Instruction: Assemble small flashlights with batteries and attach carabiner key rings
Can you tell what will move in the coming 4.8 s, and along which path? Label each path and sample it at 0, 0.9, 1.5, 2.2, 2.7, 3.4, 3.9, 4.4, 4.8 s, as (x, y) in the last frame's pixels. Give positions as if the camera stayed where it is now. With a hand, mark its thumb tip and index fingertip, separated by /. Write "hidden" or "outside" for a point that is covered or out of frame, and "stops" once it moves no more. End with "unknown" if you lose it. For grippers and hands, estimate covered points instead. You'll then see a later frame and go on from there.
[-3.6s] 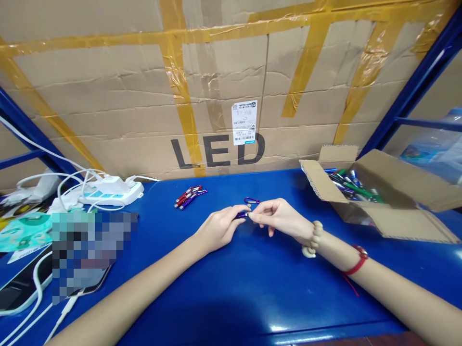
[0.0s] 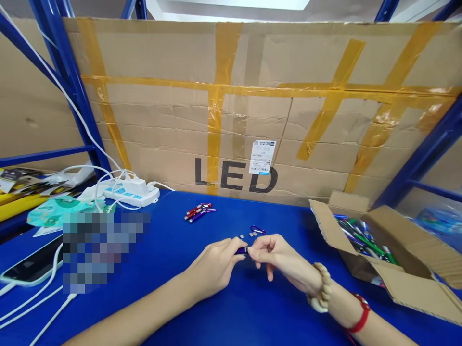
blue mini flashlight body: (240, 251) (245, 265) (245, 259) (242, 265) (244, 264) (243, 260) (246, 266) (243, 257) (244, 255)
left hand: (239, 255)/(247, 255) (244, 267)/(248, 271) (245, 260)/(255, 267) (243, 267)/(247, 272) (243, 264)/(244, 271) (243, 263)/(249, 267) (243, 267)/(252, 270) (243, 258)/(253, 257) (246, 256)/(253, 259)
right hand: (244, 258)/(249, 261) (249, 266)/(258, 283) (247, 261)/(254, 280) (251, 266)/(252, 269) (244, 267)/(249, 269) (250, 260)/(253, 267) (246, 260)/(259, 284) (247, 253)/(255, 273) (255, 256)/(253, 257)

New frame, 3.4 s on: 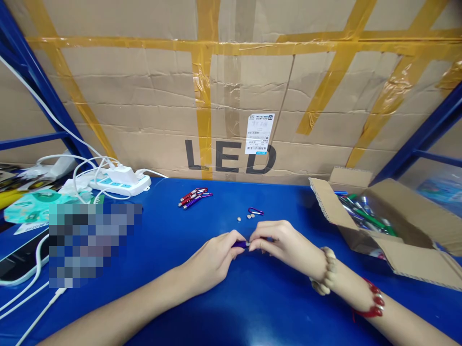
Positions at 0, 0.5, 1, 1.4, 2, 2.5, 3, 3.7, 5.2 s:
left hand: (240, 247)/(246, 250) (240, 251)/(249, 253) (240, 242)/(250, 240) (243, 240)/(251, 242) (241, 253)/(244, 260) (239, 253)/(242, 257) (241, 247)/(246, 246) (242, 244)/(250, 250) (242, 246)/(254, 240)
right hand: (247, 244)/(251, 250) (242, 245)/(257, 267) (243, 237)/(252, 256) (253, 240)/(251, 240) (247, 253)/(252, 253) (243, 256)/(259, 257) (245, 248)/(256, 253) (246, 248)/(252, 247) (248, 244)/(250, 253)

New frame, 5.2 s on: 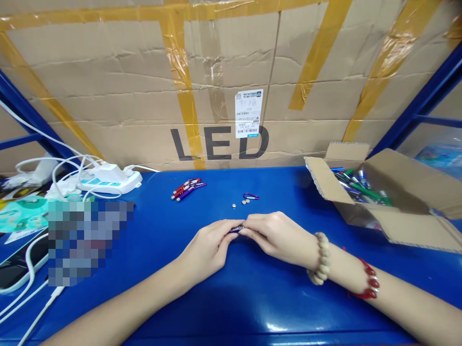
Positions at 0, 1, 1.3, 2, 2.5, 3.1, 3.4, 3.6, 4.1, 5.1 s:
blue mini flashlight body: (235, 230) (234, 232) (229, 222) (234, 235) (233, 235) (233, 231) stops
small flashlight end cap: hidden hidden (237, 221) (242, 234) (241, 234) (242, 231) (243, 229) (241, 227) (242, 233) (242, 227)
left hand: (235, 232)/(248, 225) (232, 233)/(244, 231) (230, 224)/(240, 222) (233, 235)/(244, 235) (231, 235)/(242, 233) (234, 233)/(242, 230) (232, 231)/(242, 227) (232, 230)/(239, 227) (233, 234)/(240, 236) (234, 232)/(249, 222)
right hand: (241, 230)/(245, 238) (233, 230)/(240, 254) (240, 227)/(242, 221) (239, 233)/(245, 236) (236, 238)/(239, 239) (237, 235)/(241, 236) (237, 233)/(241, 235) (236, 230)/(240, 233) (239, 232)/(242, 232) (237, 231)/(244, 236)

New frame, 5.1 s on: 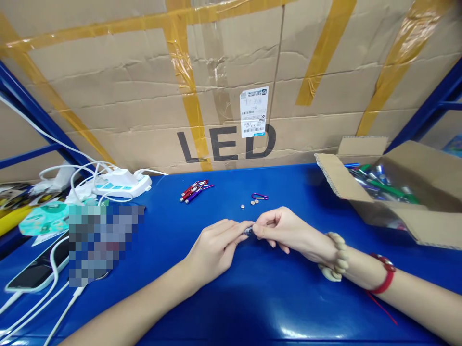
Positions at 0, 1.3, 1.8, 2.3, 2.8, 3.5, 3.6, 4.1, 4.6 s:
small flashlight end cap: (252, 229) (252, 238) (252, 234) (251, 227) (254, 238) (252, 235) (251, 235) (253, 231) (251, 235)
left hand: (244, 234)/(260, 224) (246, 239)/(253, 245) (245, 235)/(259, 231) (244, 228)/(252, 224) (247, 240)/(251, 243) (244, 237)/(249, 242) (244, 236)/(248, 241) (246, 236)/(249, 235) (244, 237)/(251, 243)
right hand: (247, 233)/(255, 238) (250, 237)/(257, 251) (248, 240)/(254, 249) (249, 231)/(254, 225) (258, 237)/(257, 240) (252, 237)/(256, 239) (251, 236)/(256, 238) (251, 236)/(257, 235) (246, 240)/(256, 240)

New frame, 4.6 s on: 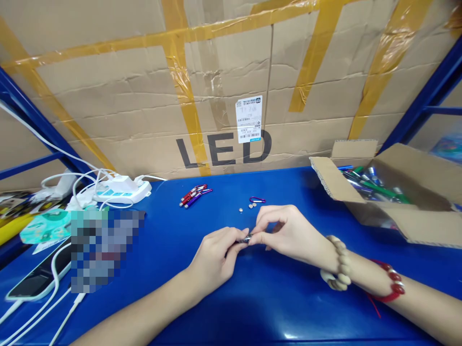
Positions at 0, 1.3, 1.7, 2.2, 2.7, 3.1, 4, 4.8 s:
blue mini flashlight body: (243, 240) (232, 229) (226, 224) (230, 227) (229, 223) (237, 223) (243, 240) (242, 236)
small flashlight end cap: (249, 237) (252, 245) (257, 238) (252, 219) (251, 218) (248, 218) (253, 239) (251, 234)
left hand: (242, 240)/(249, 246) (242, 227)/(248, 226) (238, 222)/(237, 217) (242, 227)/(245, 221) (238, 223)/(242, 217) (239, 225)/(248, 222) (242, 240)/(252, 243) (243, 238)/(254, 228)
right hand: (243, 242)/(253, 242) (245, 225)/(248, 230) (254, 249)/(251, 238) (250, 225)/(246, 218) (247, 224)/(246, 213) (249, 219)/(248, 217) (248, 240)/(256, 240) (245, 241)/(252, 241)

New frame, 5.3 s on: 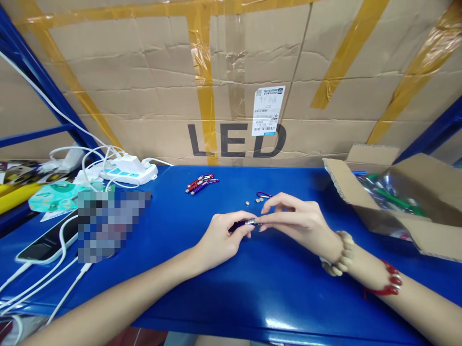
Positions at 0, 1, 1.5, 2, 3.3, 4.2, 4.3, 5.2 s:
blue mini flashlight body: (243, 223) (249, 231) (249, 222) (253, 234) (248, 228) (250, 228) (251, 233) (250, 238)
small flashlight end cap: (257, 221) (258, 231) (256, 221) (261, 236) (258, 228) (258, 231) (260, 234) (257, 240)
left hand: (253, 223)/(263, 225) (252, 235)/(259, 234) (250, 225)/(260, 226) (253, 235)/(261, 244) (255, 229)/(259, 235) (251, 231)/(254, 239) (251, 235)/(254, 243) (249, 241)/(252, 246)
right hand: (266, 223)/(256, 222) (253, 236)/(262, 238) (255, 227)/(258, 222) (266, 228)/(263, 233) (257, 226)/(260, 228) (260, 234)/(260, 232) (260, 236)/(260, 234) (258, 236)/(263, 249)

